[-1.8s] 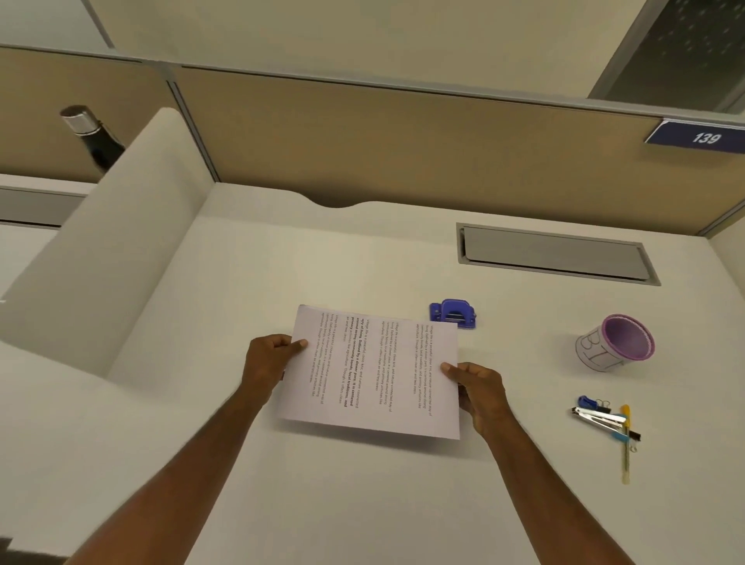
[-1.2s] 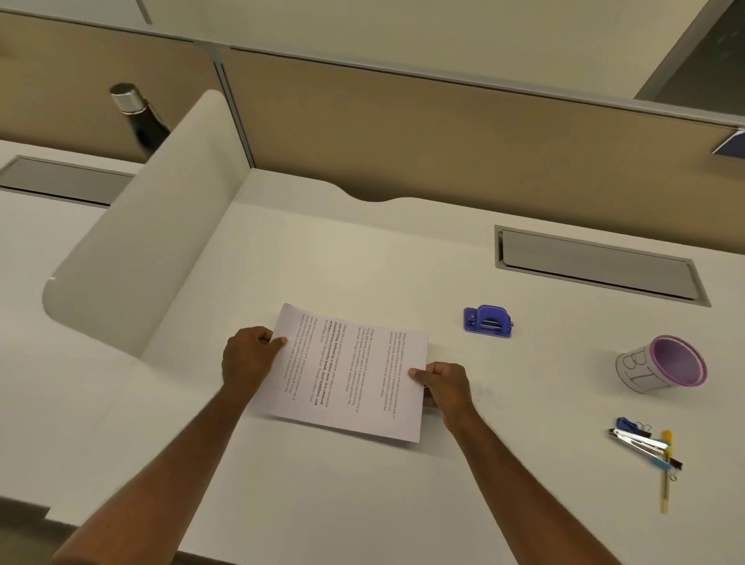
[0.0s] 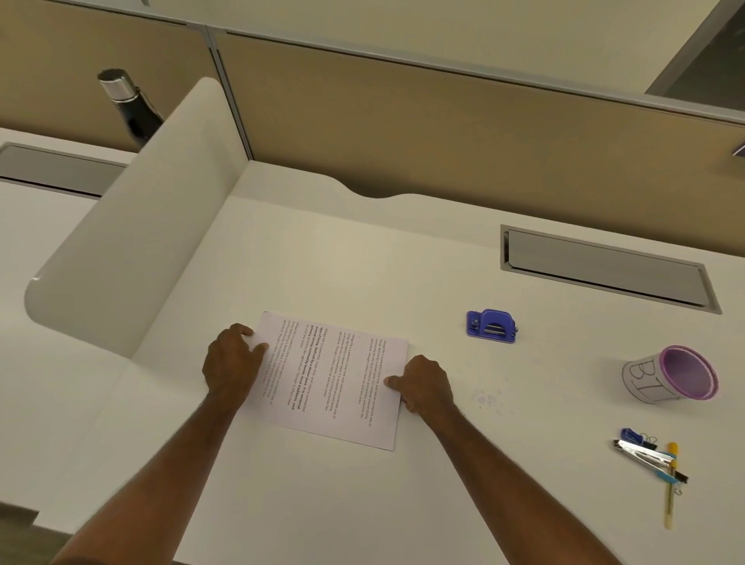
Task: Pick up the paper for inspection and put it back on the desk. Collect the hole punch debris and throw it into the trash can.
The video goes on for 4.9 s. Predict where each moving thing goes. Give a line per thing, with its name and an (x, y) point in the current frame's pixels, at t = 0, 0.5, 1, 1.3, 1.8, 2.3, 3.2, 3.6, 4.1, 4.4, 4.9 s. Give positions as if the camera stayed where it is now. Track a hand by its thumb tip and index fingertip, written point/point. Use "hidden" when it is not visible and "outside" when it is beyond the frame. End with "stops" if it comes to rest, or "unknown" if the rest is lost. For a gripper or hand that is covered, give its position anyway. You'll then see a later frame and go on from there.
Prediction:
tiny paper hole punch scraps: (485, 401) (485, 401) (485, 401) (485, 401) (485, 401) (485, 401) (485, 401) (476, 394) (470, 386) (492, 398) (484, 401)
left hand: (264, 345)/(251, 337) (259, 344)/(247, 337) (255, 342)/(245, 336) (255, 342)/(245, 336) (279, 335)/(269, 323) (427, 367)/(423, 341) (466, 368)/(454, 338) (453, 365)/(453, 338) stops
right hand: (383, 378)/(404, 380) (395, 372)/(408, 382) (401, 380)/(406, 390) (402, 379)/(406, 392) (426, 378)/(420, 384) (518, 391)/(501, 389) (491, 402)/(503, 375) (491, 439)/(480, 406) (483, 415)/(471, 388) (500, 418)/(496, 396) (485, 405)/(482, 401)

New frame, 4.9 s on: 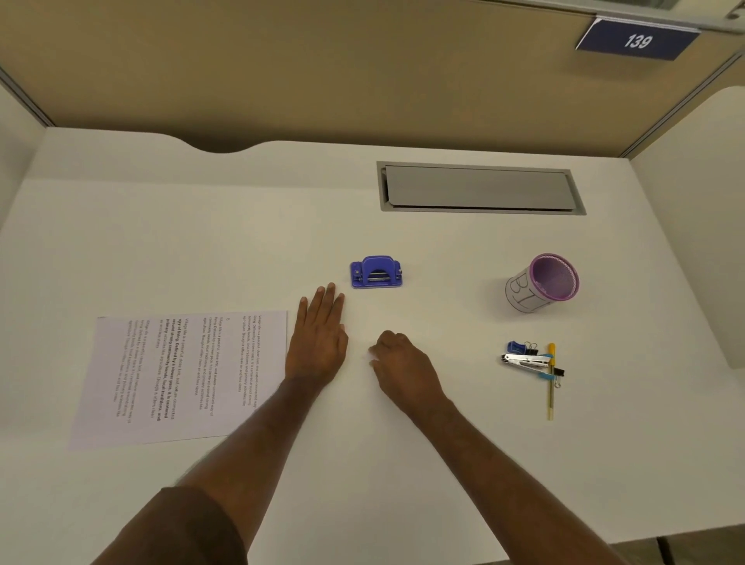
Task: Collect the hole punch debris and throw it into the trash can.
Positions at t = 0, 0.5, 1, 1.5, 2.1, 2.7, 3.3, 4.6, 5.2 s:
right hand: (377, 356)/(376, 352) (386, 372)/(379, 368) (398, 345)/(392, 345) (567, 262)/(560, 262) (574, 263)/(572, 266) (422, 326)/(409, 320) (376, 357)/(376, 356) (575, 256)/(559, 252) (581, 269)/(570, 265)

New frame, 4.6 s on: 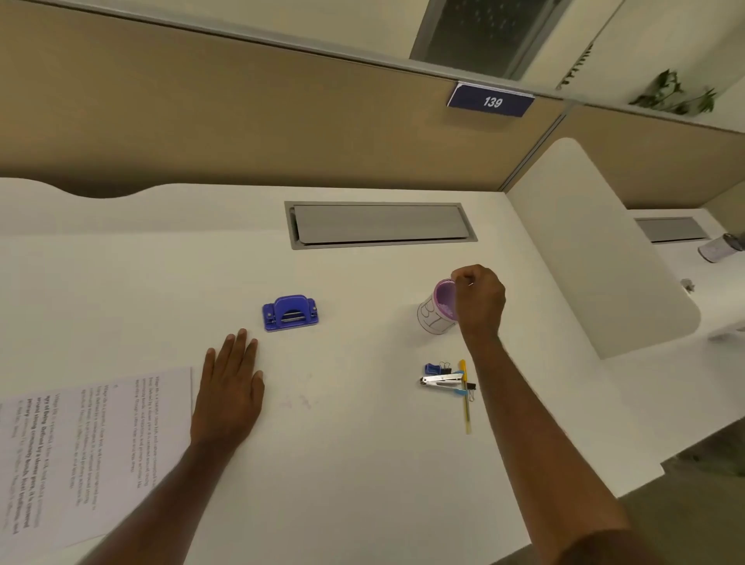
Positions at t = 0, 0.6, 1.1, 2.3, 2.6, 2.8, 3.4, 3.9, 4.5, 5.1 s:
tiny paper hole punch scraps: (299, 402) (299, 402) (299, 402) (299, 402) (299, 402) (299, 402) (299, 402) (255, 403) (259, 407) (259, 386)
left hand: (255, 373)/(251, 343) (255, 372)/(250, 343) (244, 367)/(242, 338) (227, 391)/(227, 351) (236, 386)/(232, 351) (241, 383)/(235, 353) (233, 388)/(234, 353) stops
right hand: (467, 280)/(454, 278) (475, 290)/(467, 288) (351, 342)/(333, 338) (272, 407)/(252, 378) (317, 413)/(301, 388) (326, 364)/(324, 337) (316, 408)/(311, 374) (266, 403)/(254, 367) (287, 377)/(265, 397) (282, 397)/(256, 374)

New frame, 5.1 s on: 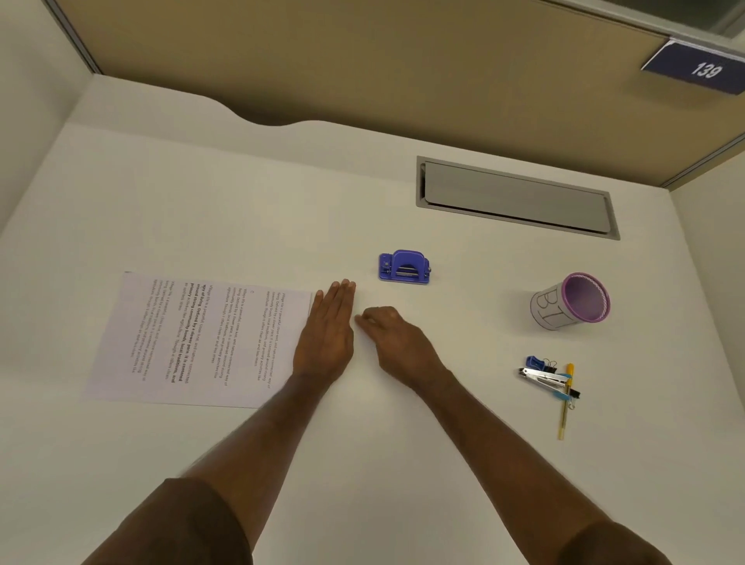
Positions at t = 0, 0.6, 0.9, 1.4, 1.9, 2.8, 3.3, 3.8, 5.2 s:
tiny paper hole punch scraps: (364, 327) (379, 334) (379, 334) (383, 337) (382, 339) (388, 330) (492, 294) (582, 291) hidden
left hand: (339, 320)/(347, 288) (351, 318)/(351, 287) (351, 318)/(352, 286) (348, 319)/(351, 288) (348, 320)/(352, 289) (346, 323)/(353, 293) (349, 322)/(354, 294) (348, 321)/(351, 293) (362, 317)/(351, 285)
right hand: (381, 343)/(362, 315) (383, 354)/(402, 315) (378, 344)/(386, 311) (395, 349)/(390, 330) (392, 346)/(391, 332) (396, 331)/(393, 334) (502, 297)/(494, 298) (597, 293)/(592, 296) (362, 379)/(371, 339)

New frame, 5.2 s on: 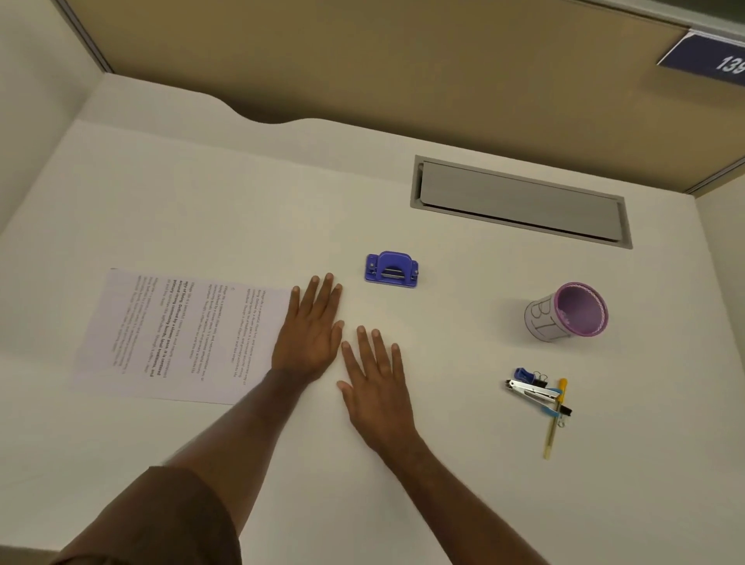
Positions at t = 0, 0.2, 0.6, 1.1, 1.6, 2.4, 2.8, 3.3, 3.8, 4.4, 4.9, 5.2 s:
tiny paper hole punch scraps: hidden hidden (376, 336) (378, 334) (372, 331) (583, 293) (577, 305) hidden hidden (375, 329) (391, 318) (478, 295)
right hand: (340, 380)/(352, 340) (356, 371)/(370, 333) (385, 361)/(402, 333) (383, 342)/(383, 329) (384, 336)/(381, 335) (592, 297)/(581, 294) (598, 306)/(588, 301) (423, 354)/(411, 333) (387, 359)/(387, 326) (382, 329)/(380, 327) (406, 325)/(397, 326) (478, 295)/(476, 291)

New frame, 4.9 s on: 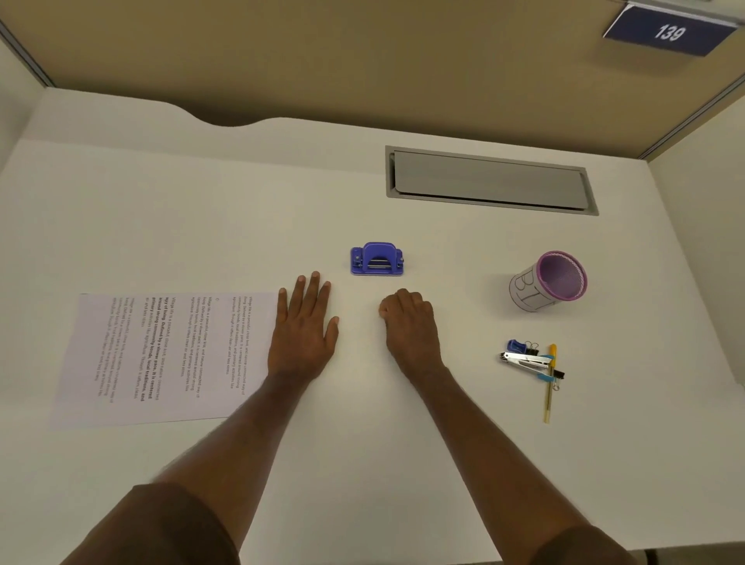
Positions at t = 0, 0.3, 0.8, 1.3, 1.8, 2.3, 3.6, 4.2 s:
tiny paper hole punch scraps: (382, 309) (464, 273) (560, 270) (499, 288) (442, 305) (386, 321) (435, 276) (560, 269)
right hand: (398, 313)/(389, 315) (465, 274)/(462, 270) (573, 266)/(574, 271) (547, 260)/(534, 254) (363, 357)/(359, 332) (392, 329)/(393, 316) (450, 283)/(438, 281) (575, 268)/(569, 270)

